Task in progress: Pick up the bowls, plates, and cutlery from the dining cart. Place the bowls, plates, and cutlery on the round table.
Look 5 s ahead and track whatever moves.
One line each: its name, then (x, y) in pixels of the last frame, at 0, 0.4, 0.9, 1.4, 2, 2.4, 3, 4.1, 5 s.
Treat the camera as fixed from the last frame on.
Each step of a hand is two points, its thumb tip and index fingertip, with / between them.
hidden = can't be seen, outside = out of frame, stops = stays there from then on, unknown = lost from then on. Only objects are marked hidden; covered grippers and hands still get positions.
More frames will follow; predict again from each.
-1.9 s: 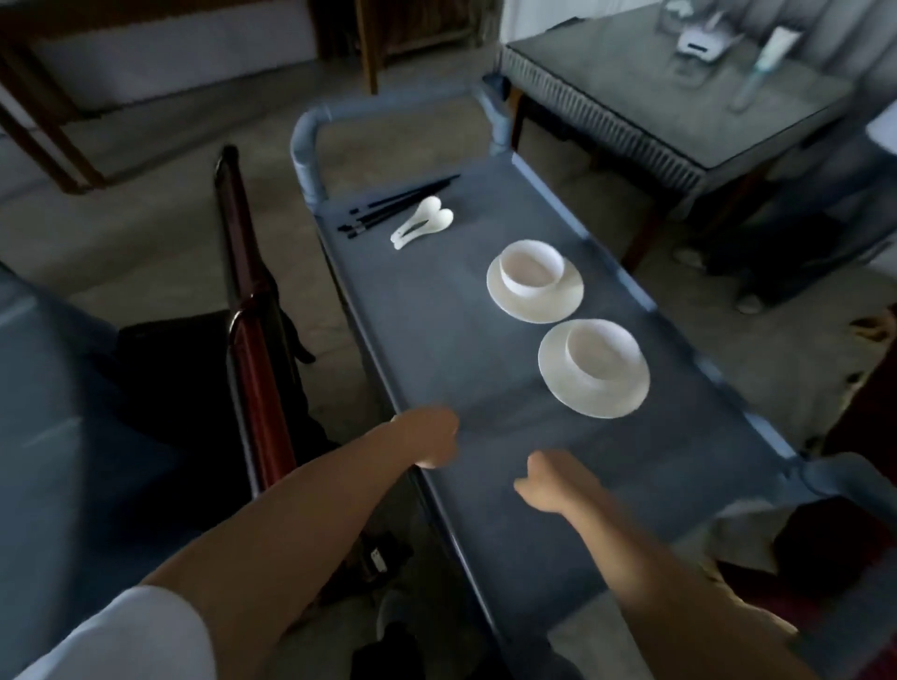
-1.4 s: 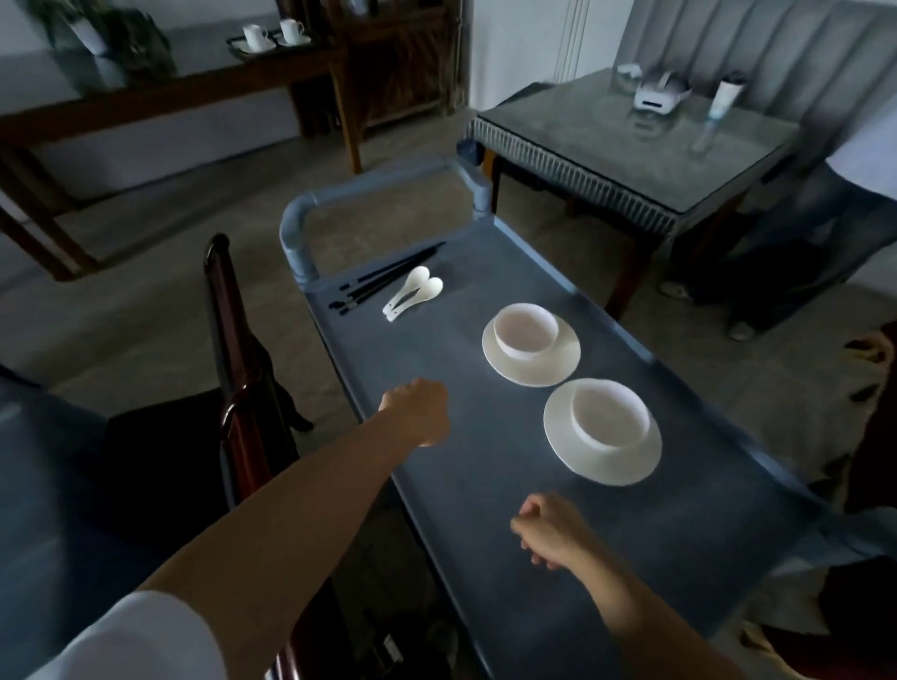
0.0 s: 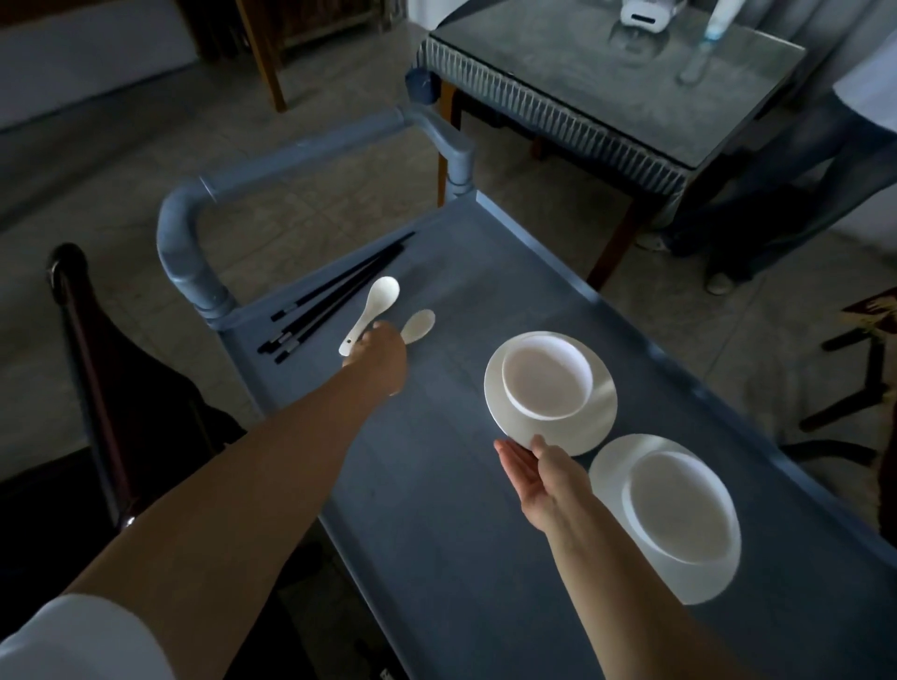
white plate: (549, 395) (499, 406) (491, 410) (490, 411) (490, 410) (488, 408) (479, 482) outside outside
white bowl: (545, 377) (493, 398) (479, 406) (479, 407) (480, 405) (477, 403) (463, 486) outside outside
white ceramic spoon: (411, 331) (376, 302) (347, 306) (347, 310) (347, 327) (357, 326) (419, 420) hidden hidden
pair of black chopsticks: (336, 306) (336, 306) (336, 306) (347, 284) (340, 307) (350, 313) (415, 414) hidden hidden
left hand: (383, 360)/(376, 342) (341, 323)/(323, 303) (314, 333)/(309, 310) (314, 332)/(310, 311) (329, 336)/(315, 339) (343, 333)/(329, 339) (445, 459)/(414, 465) outside outside
right hand: (525, 436)/(510, 444) (514, 453)/(506, 469) (512, 454)/(507, 471) (511, 453)/(507, 471) (511, 453)/(508, 468) (511, 454)/(508, 470) (519, 530)/(520, 545) outside outside

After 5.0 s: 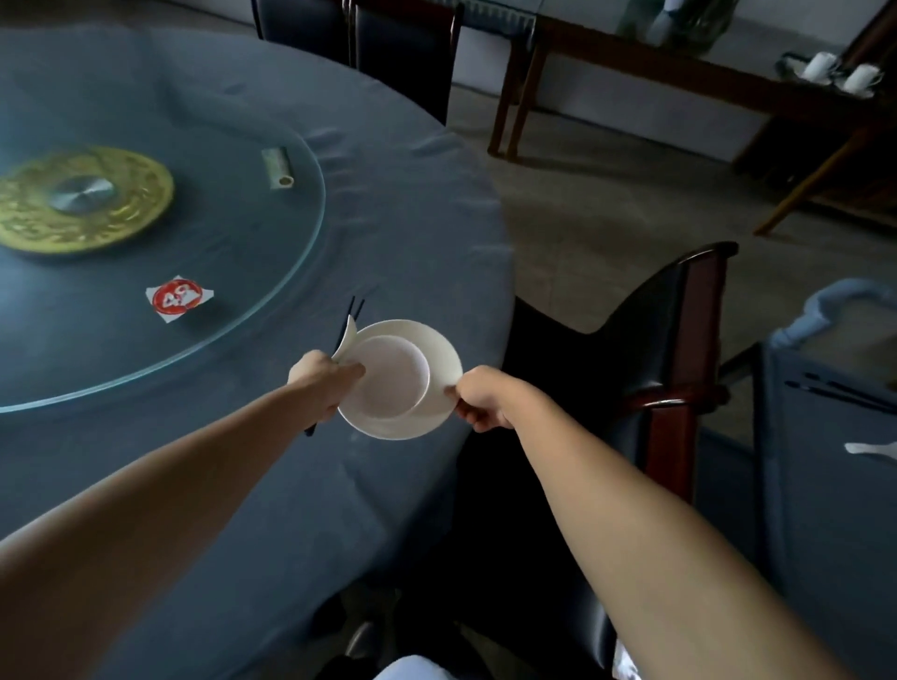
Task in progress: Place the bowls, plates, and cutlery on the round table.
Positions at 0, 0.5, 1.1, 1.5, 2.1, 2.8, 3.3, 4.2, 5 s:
white plate: (399, 380) (419, 345) (419, 339) stops
white bowl: (384, 376) (414, 351) (418, 347) (417, 344) (414, 328) stops
white ceramic spoon: (345, 341) (374, 343) (376, 344) (371, 328) (362, 321) (363, 355) (364, 359) (429, 342) (356, 343)
pair of black chopsticks: (339, 351) (385, 332) (389, 326) (383, 305) (383, 300) (390, 337) (390, 341) (458, 298) (441, 303)
left hand: (356, 369)/(339, 381) (391, 357)/(388, 378) (398, 347)/(392, 368) (386, 339)/(386, 347) (376, 324)/(394, 339) (383, 359)/(406, 373) (383, 361)/(404, 381) (451, 351)/(464, 362) (367, 360)/(380, 360)
right hand: (451, 393)/(451, 403) (452, 332)/(464, 332) (450, 314)/(460, 315) (433, 327)/(439, 333) (427, 294)/(431, 312) (376, 345)/(373, 358) (375, 350)/(373, 363) (445, 314)/(444, 316) (436, 323)/(435, 321)

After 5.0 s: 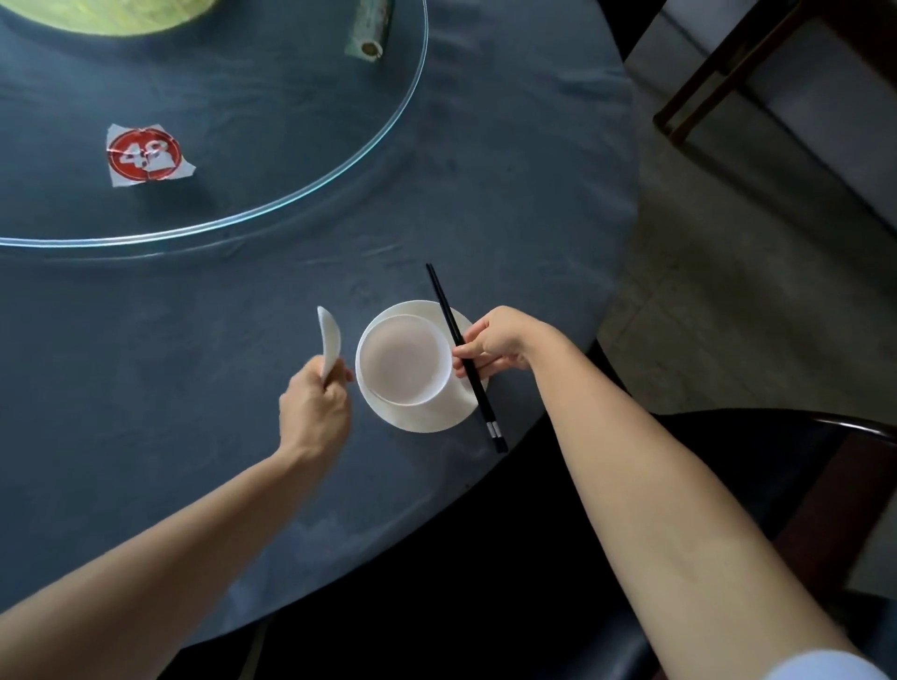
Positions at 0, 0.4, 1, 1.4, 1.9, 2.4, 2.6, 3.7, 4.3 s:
white bowl: (404, 360) (404, 360) (404, 360) (414, 367) (425, 368) stops
white ceramic spoon: (329, 344) (354, 333) (353, 330) (362, 329) (368, 336) (405, 341) (411, 360) (422, 393) (409, 388)
left hand: (332, 374)/(350, 383) (369, 352)/(373, 373) (365, 349)/(370, 371) (371, 349)/(375, 371) (378, 356)/(387, 386) (404, 364)/(407, 388) (415, 379)/(422, 403) (393, 418)/(391, 411) (353, 443)/(347, 435)
right hand: (457, 357)/(461, 348) (451, 351)/(456, 348) (453, 353)/(465, 344) (472, 352)/(480, 351) (466, 362)/(466, 370) (416, 358)/(416, 372) (418, 383)/(420, 404) (437, 414)/(429, 422) (451, 457)/(444, 463)

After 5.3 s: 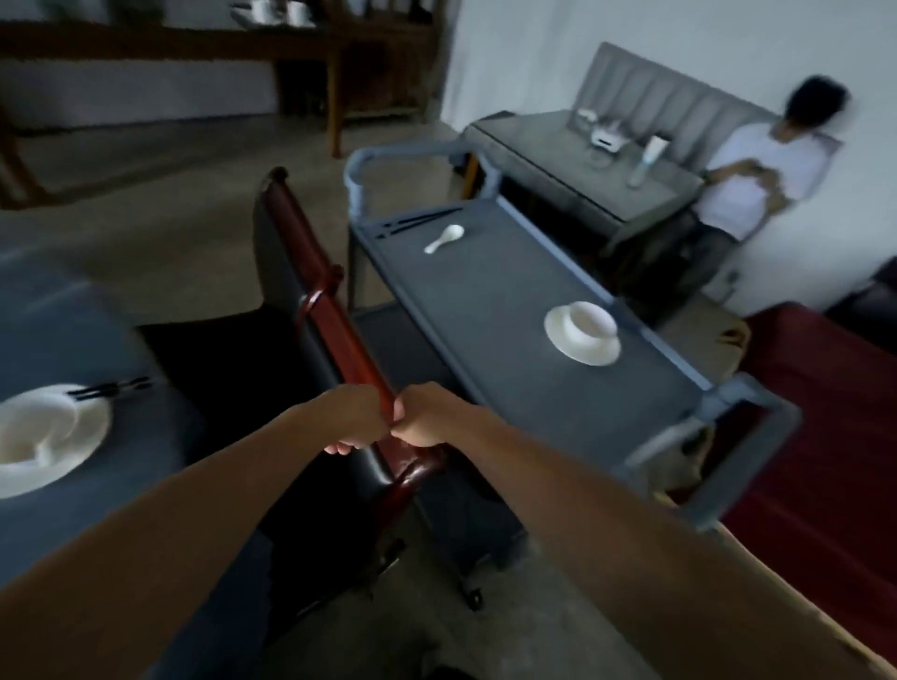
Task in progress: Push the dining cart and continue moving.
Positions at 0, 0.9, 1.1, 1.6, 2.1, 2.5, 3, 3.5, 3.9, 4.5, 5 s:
gray dining cart: (512, 315) (512, 315) (517, 329) (516, 326) (496, 302) (459, 264) (424, 227) (393, 191) (370, 167) (333, 134) (313, 115)
white plate: (582, 334) (582, 334) (592, 337) (589, 335) (561, 308) (513, 267) (474, 225) (440, 185) (412, 156) (376, 120) (353, 99)
white bowl: (590, 324) (590, 324) (601, 326) (598, 325) (569, 297) (519, 255) (478, 213) (443, 172) (414, 143) (377, 107) (354, 87)
white ceramic spoon: (446, 237) (446, 237) (631, 290) (663, 295) (630, 251) (540, 195) (496, 145) (455, 97) (417, 68) (380, 37) (354, 19)
pair of black chopsticks: (419, 222) (419, 222) (625, 278) (659, 287) (629, 241) (536, 184) (492, 136) (451, 87) (414, 59) (377, 29) (350, 11)
left hand: (378, 422)/(361, 445) (686, 464)/(677, 478) (724, 498)/(708, 499) (714, 495)/(685, 491) (662, 445)/(635, 440) (595, 370)/(573, 367) (531, 303)/(515, 299) (488, 242)/(475, 241) (461, 200)/(450, 197) (423, 158)/(411, 159) (407, 131)/(399, 132)
right hand: (398, 424)/(408, 436) (693, 457)/(690, 468) (726, 457)/(716, 468) (739, 464)/(747, 458) (685, 420)/(686, 408) (619, 352)/(622, 343) (559, 289)/(561, 283) (516, 232)/(511, 230) (484, 193)/(483, 189) (445, 148)/(445, 143) (423, 125)/(421, 121)

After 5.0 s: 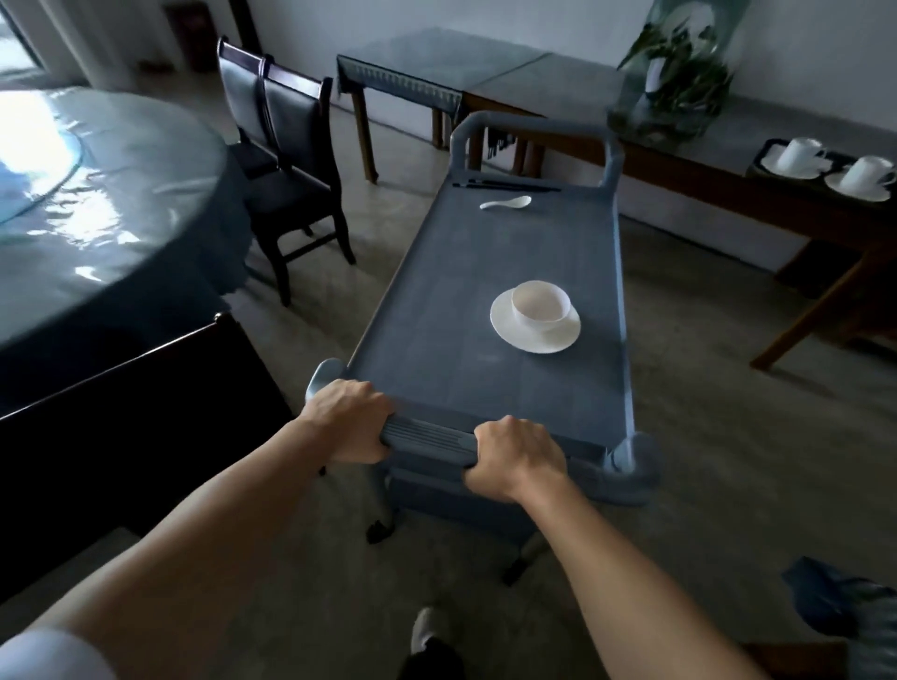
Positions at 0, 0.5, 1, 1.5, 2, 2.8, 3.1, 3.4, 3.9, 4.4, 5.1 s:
gray dining cart: (507, 297) (524, 258) (524, 230) (518, 207) (501, 180) (468, 151) (461, 141) (451, 133) (432, 116) (408, 107) (375, 93)
white plate: (535, 320) (564, 267) (572, 231) (569, 201) (548, 164) (518, 128) (509, 118) (496, 108) (471, 91) (445, 81) (407, 67)
white bowl: (540, 306) (569, 253) (575, 218) (572, 188) (550, 152) (518, 117) (509, 107) (496, 97) (471, 82) (444, 72) (405, 59)
white ceramic spoon: (507, 203) (549, 153) (567, 122) (571, 96) (550, 65) (527, 33) (517, 27) (498, 22) (461, 12) (431, 5) outside
pair of black chopsticks: (506, 186) (545, 138) (564, 108) (568, 84) (547, 55) (525, 25) (514, 18) (495, 14) (457, 4) outside outside
left hand: (382, 442)/(375, 427) (492, 371)/(477, 358) (546, 318)/(529, 310) (579, 268)/(558, 263) (574, 212)/(556, 211) (554, 154)/(541, 155) (549, 141)/(535, 144) (536, 130)/(524, 132) (513, 107)/(505, 107) (486, 93)/(477, 94) (440, 76)/(432, 77)
right hand: (472, 470)/(489, 461) (567, 378)/(582, 370) (607, 315)/(611, 310) (623, 264)/(623, 259) (608, 207)/(607, 204) (582, 150)/(577, 150) (573, 136)/(568, 137) (559, 122)/(555, 123) (530, 101)/(528, 101) (501, 88)/(500, 89) (456, 73)/(455, 71)

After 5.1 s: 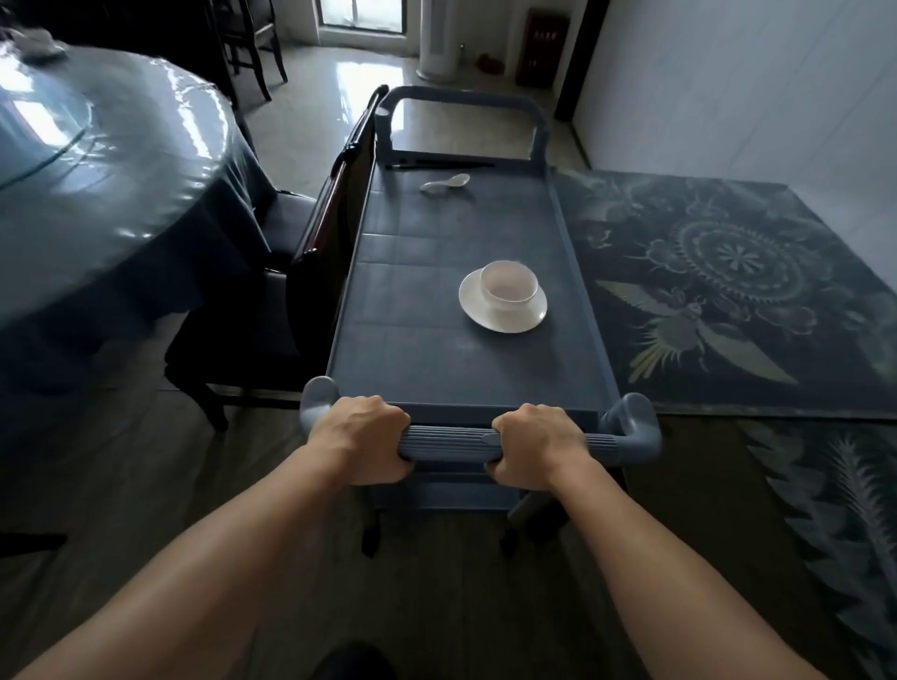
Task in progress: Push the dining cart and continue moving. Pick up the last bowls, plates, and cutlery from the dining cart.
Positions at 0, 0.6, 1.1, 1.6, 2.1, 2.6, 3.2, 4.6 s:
gray dining cart: (467, 280) (464, 237) (456, 246) stops
white plate: (503, 300) (494, 243) (493, 238) (493, 238) (487, 233) (472, 219) (467, 217) (467, 212)
white bowl: (507, 285) (500, 229) (499, 224) (499, 224) (496, 227) (481, 213) (475, 211) (475, 206)
white ceramic spoon: (447, 184) (429, 120) (448, 147) (448, 147) (448, 147) (448, 147) (451, 143) (444, 147)
pair of black chopsticks: (440, 165) (423, 104) (440, 132) (440, 132) (440, 132) (440, 132) (439, 131) (439, 145)
left hand: (407, 461)/(389, 441) (411, 343)/(398, 329) (434, 286)/(408, 305) (431, 226)/(424, 235) (440, 180)/(435, 174) (421, 152)/(424, 141) (435, 154)/(437, 138) (422, 150)/(425, 142)
right hand: (490, 462)/(504, 450) (481, 350)/(488, 345) (457, 302)/(466, 314) (494, 255)/(496, 275) (492, 262)/(493, 273) (477, 245)/(480, 257) (475, 242)/(476, 254) (475, 240)/(475, 247)

